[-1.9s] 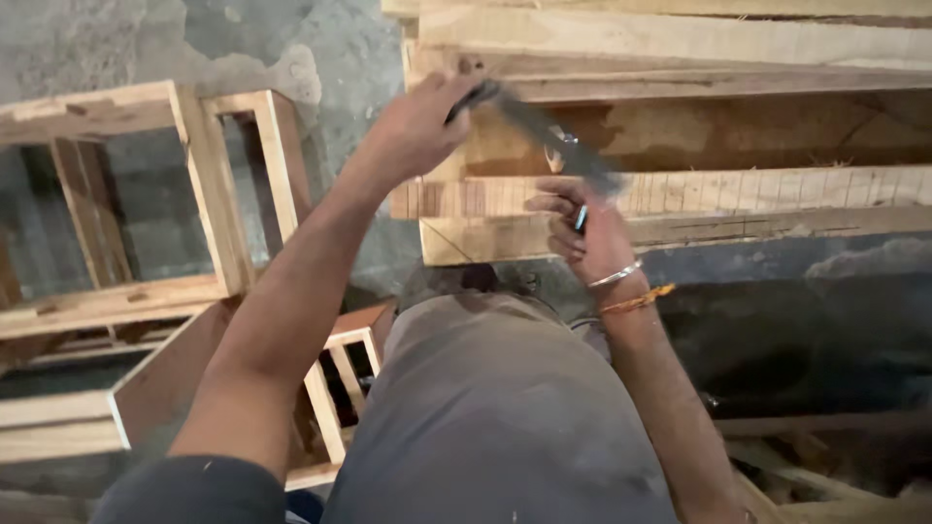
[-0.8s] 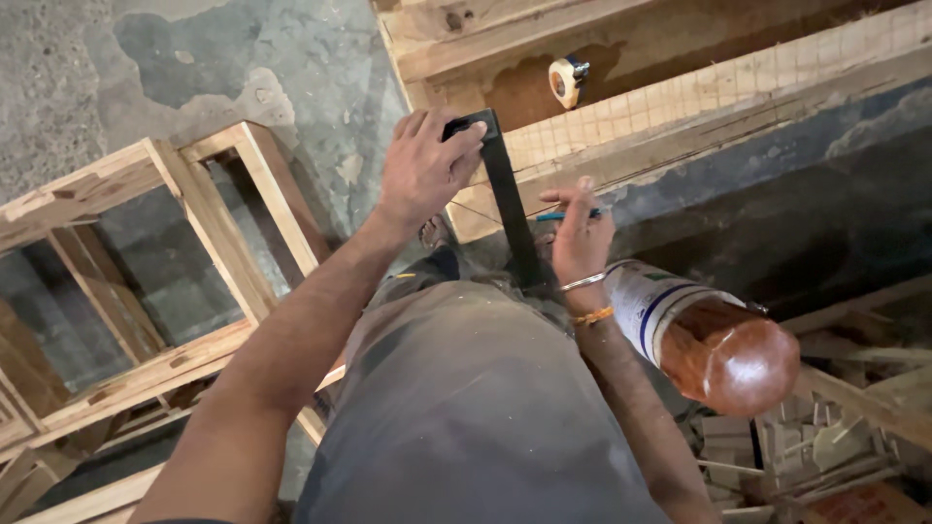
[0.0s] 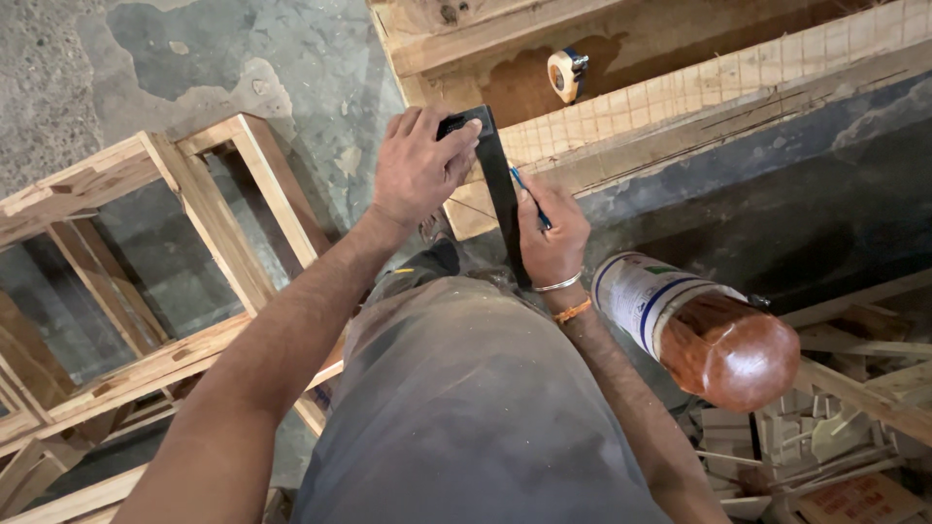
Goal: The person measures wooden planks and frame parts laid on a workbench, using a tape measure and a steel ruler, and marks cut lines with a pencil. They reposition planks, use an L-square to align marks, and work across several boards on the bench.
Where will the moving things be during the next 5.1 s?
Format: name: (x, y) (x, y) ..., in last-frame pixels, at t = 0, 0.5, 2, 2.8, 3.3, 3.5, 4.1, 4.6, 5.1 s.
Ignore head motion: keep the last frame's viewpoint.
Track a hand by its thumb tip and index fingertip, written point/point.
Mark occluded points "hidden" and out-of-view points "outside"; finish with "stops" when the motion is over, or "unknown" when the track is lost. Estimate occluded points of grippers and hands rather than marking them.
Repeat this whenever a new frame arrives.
black steel L-square: (495, 175) (492, 167) (492, 168) (495, 172) (493, 168) (491, 163) (488, 75) (466, 89) (490, 85)
blue pencil: (530, 196) hidden hidden (529, 183) (513, 167) (530, 162) (589, 142) (532, 126) (559, 146)
left hand: (470, 150)/(475, 129) (470, 150)/(477, 126) (468, 150)/(476, 122) (468, 144)/(473, 121) (466, 145)/(475, 119) (467, 145)/(475, 118) (440, 96)/(426, 73) (458, 121)/(452, 117) (446, 20)/outside
right hand: (526, 196)/(524, 175) (517, 187)/(511, 164) (515, 181)/(510, 152) (535, 199)/(535, 183) (520, 189)/(515, 162) (512, 165)/(504, 141) (587, 182)/(584, 143) (532, 159)/(525, 131) (541, 132)/(547, 126)

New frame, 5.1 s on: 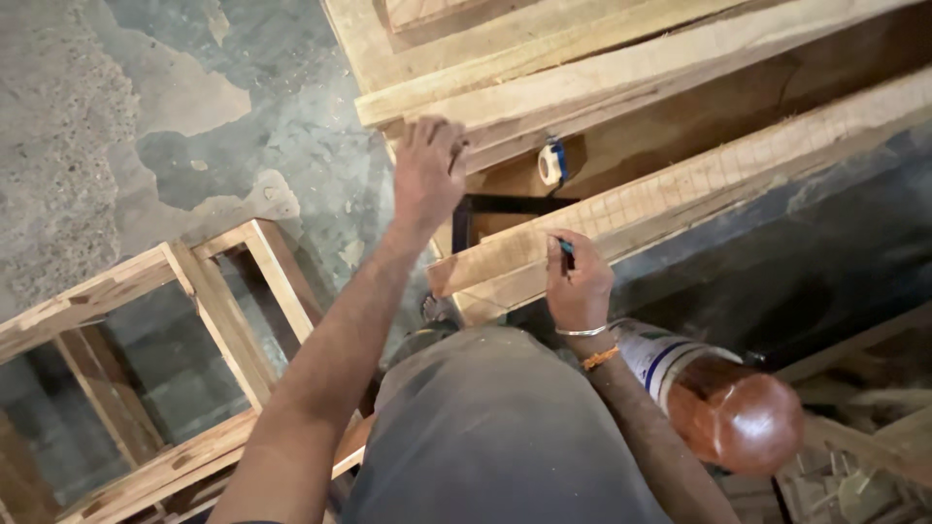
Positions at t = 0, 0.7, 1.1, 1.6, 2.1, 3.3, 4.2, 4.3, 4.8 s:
blue pencil: (566, 252) (680, 124) (664, 136) (662, 139) (752, 152) (773, 192) (743, 182) (748, 176) (660, 198)
long pale plank with saw marks: (670, 61) (862, 70) (745, 111) (730, 123) (769, 116) (758, 162) (748, 166) (747, 162) (712, 173)
left hand: (463, 159)/(461, 131) (501, 176)/(491, 159) (495, 236)/(483, 209) (527, 206)/(495, 205) (580, 221)/(549, 167) (535, 280)/(536, 217) (542, 276)/(538, 227) (540, 271)/(535, 229) (549, 242)/(531, 207)
right hand: (551, 242)/(554, 236) (675, 96)/(666, 93) (651, 115)/(644, 111) (650, 119)/(643, 113) (752, 124)/(799, 115) (766, 168)/(764, 166) (725, 170)/(778, 169) (727, 159)/(780, 144) (643, 171)/(654, 161)

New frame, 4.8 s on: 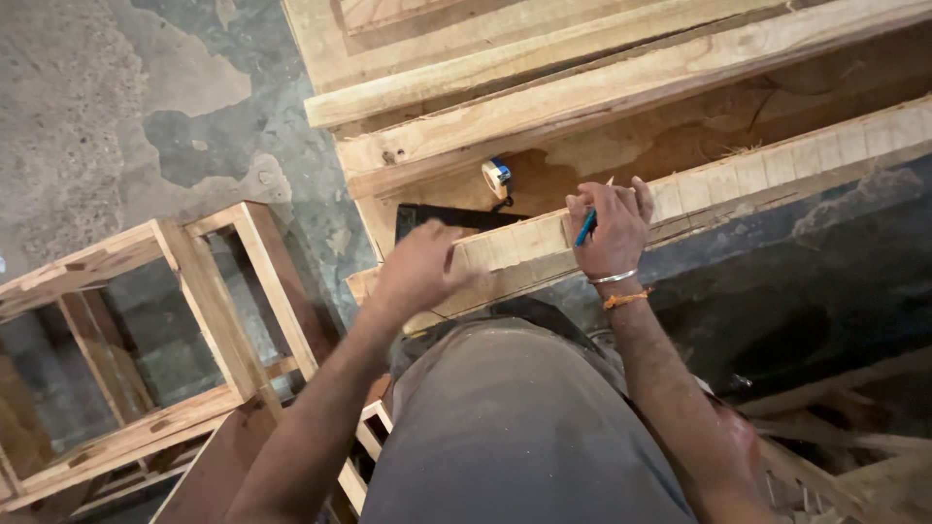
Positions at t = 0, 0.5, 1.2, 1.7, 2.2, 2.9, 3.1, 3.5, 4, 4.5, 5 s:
blue pencil: (585, 227) (585, 229) (619, 181) (634, 276) (718, 302) outside outside outside outside outside outside
white and blue tape measure: (497, 178) (501, 189) (506, 188) (566, 295) (651, 322) (862, 200) (893, 158) outside outside outside outside
long pale plank with saw marks: (692, 194) (706, 190) (737, 153) stops
left hand: (472, 262)/(457, 225) (494, 185)/(505, 172) (492, 175)/(514, 163) (588, 311)/(580, 270) (675, 342)/(660, 298) (897, 199)/(887, 185) (923, 152)/(910, 146) outside outside outside outside
right hand: (570, 198)/(582, 188) (571, 197)/(580, 189) (594, 152)/(590, 148) (592, 266)/(600, 241) (674, 318)/(688, 293) outside outside outside outside outside outside

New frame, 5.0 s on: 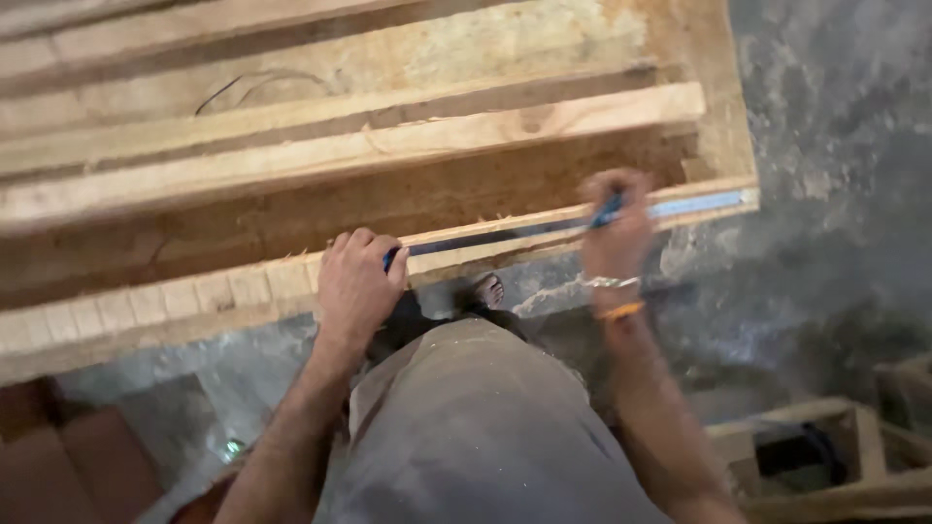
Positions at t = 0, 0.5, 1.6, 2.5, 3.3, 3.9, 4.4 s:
blue pencil: (607, 210) (331, 312) outside outside outside outside outside
white and blue tape measure: (390, 259) (269, 288) outside outside outside stops
left hand: (406, 252)/(397, 248) (281, 285)/(270, 280) outside outside outside outside outside
right hand: (597, 186)/(599, 187) (288, 309)/(279, 294) outside outside outside outside outside

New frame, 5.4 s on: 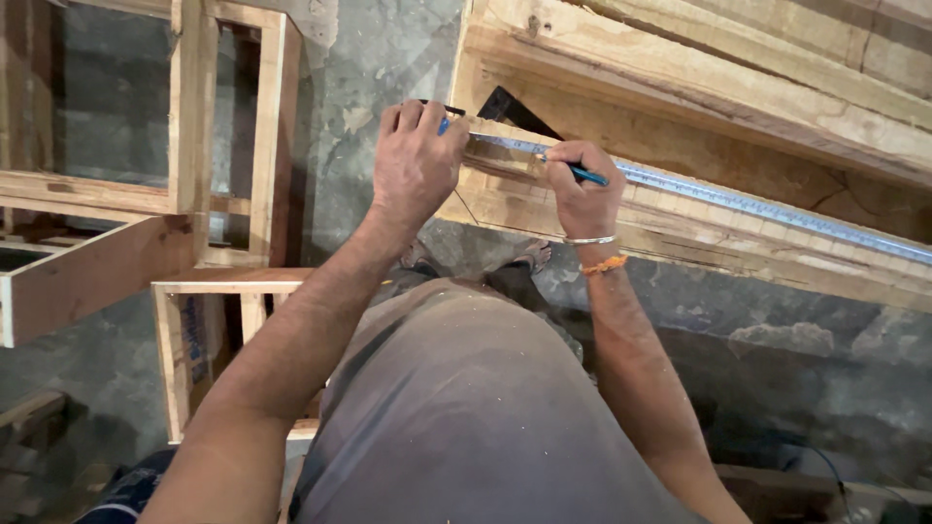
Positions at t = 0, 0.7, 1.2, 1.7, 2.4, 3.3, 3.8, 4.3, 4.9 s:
black steel L-square: (517, 112) (517, 112) (517, 112) (517, 112) (517, 112) (523, 137) (423, 65) (534, 128) (501, 175)
blue pencil: (581, 173) (553, 217) (689, 242) (762, 228) (683, 195) (613, 164) (617, 169) (569, 209) (518, 252)
white and blue tape measure: (444, 127) (455, 126) (603, 178) (621, 156) (628, 151) (629, 134) stops
left hand: (457, 141)/(463, 122) (474, 147)/(465, 135) (638, 185)/(631, 182) (679, 162)/(666, 161) (715, 117)/(672, 137) (490, 124)/(484, 113) (394, 75)/(368, 88) (488, 79)/(512, 27) (496, 124)/(511, 114)
right hand: (557, 160)/(556, 158) (556, 192)/(535, 188) (729, 217)/(699, 200) (791, 196)/(762, 193) (661, 187)/(671, 145) (616, 129)/(617, 134) (627, 137)/(623, 142) (575, 161)/(543, 168) (490, 243)/(482, 242)

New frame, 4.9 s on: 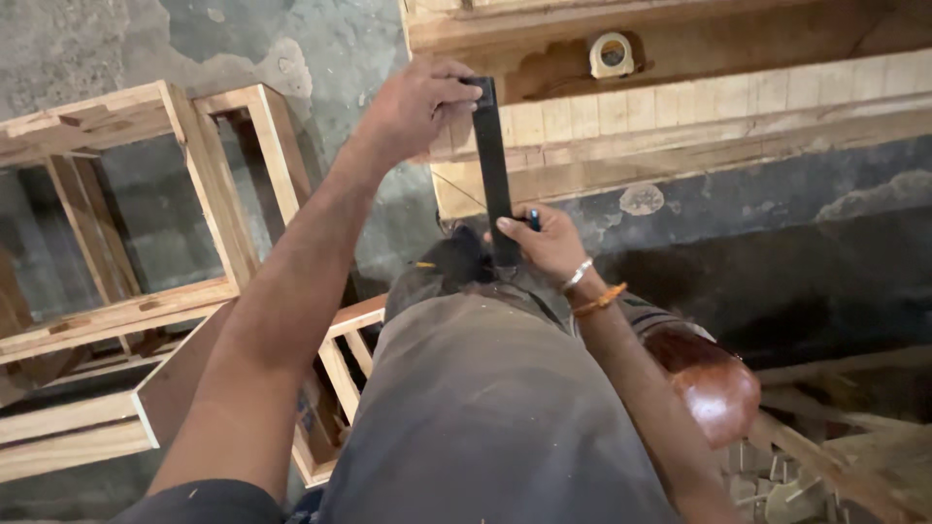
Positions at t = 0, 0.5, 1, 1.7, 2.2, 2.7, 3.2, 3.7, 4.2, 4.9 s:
black steel L-square: (491, 153) (497, 151) (495, 154) (495, 154) (492, 153) (493, 154) (495, 152) (510, 95) (500, 70) (516, 44)
blue pencil: (534, 220) (537, 219) (550, 206) (514, 158) (515, 156) (516, 153) (574, 141) (640, 128) (571, 135) (652, 87)
long plank with a dark knot: (539, 7) (539, 7) (539, 7) (539, 7) (539, 7) (539, 7) (539, 7) (539, 7) (539, 7) outside
left hand: (465, 107)/(476, 91) (473, 113)/(484, 95) (470, 118)/(483, 99) (470, 124)/(482, 99) (465, 122)/(482, 99) (465, 121)/(481, 100) (466, 123)/(482, 100) (450, 82)/(446, 79) (456, 54)/(451, 49) (463, 32)/outside
right hand: (504, 221)/(497, 223) (512, 210)/(508, 218) (590, 171)/(547, 188) (515, 175)/(517, 146) (512, 160)/(508, 131) (523, 170)/(523, 144) (522, 147)/(509, 120) (633, 167)/(632, 134) (556, 131)/(560, 110) (659, 49)/(658, 47)

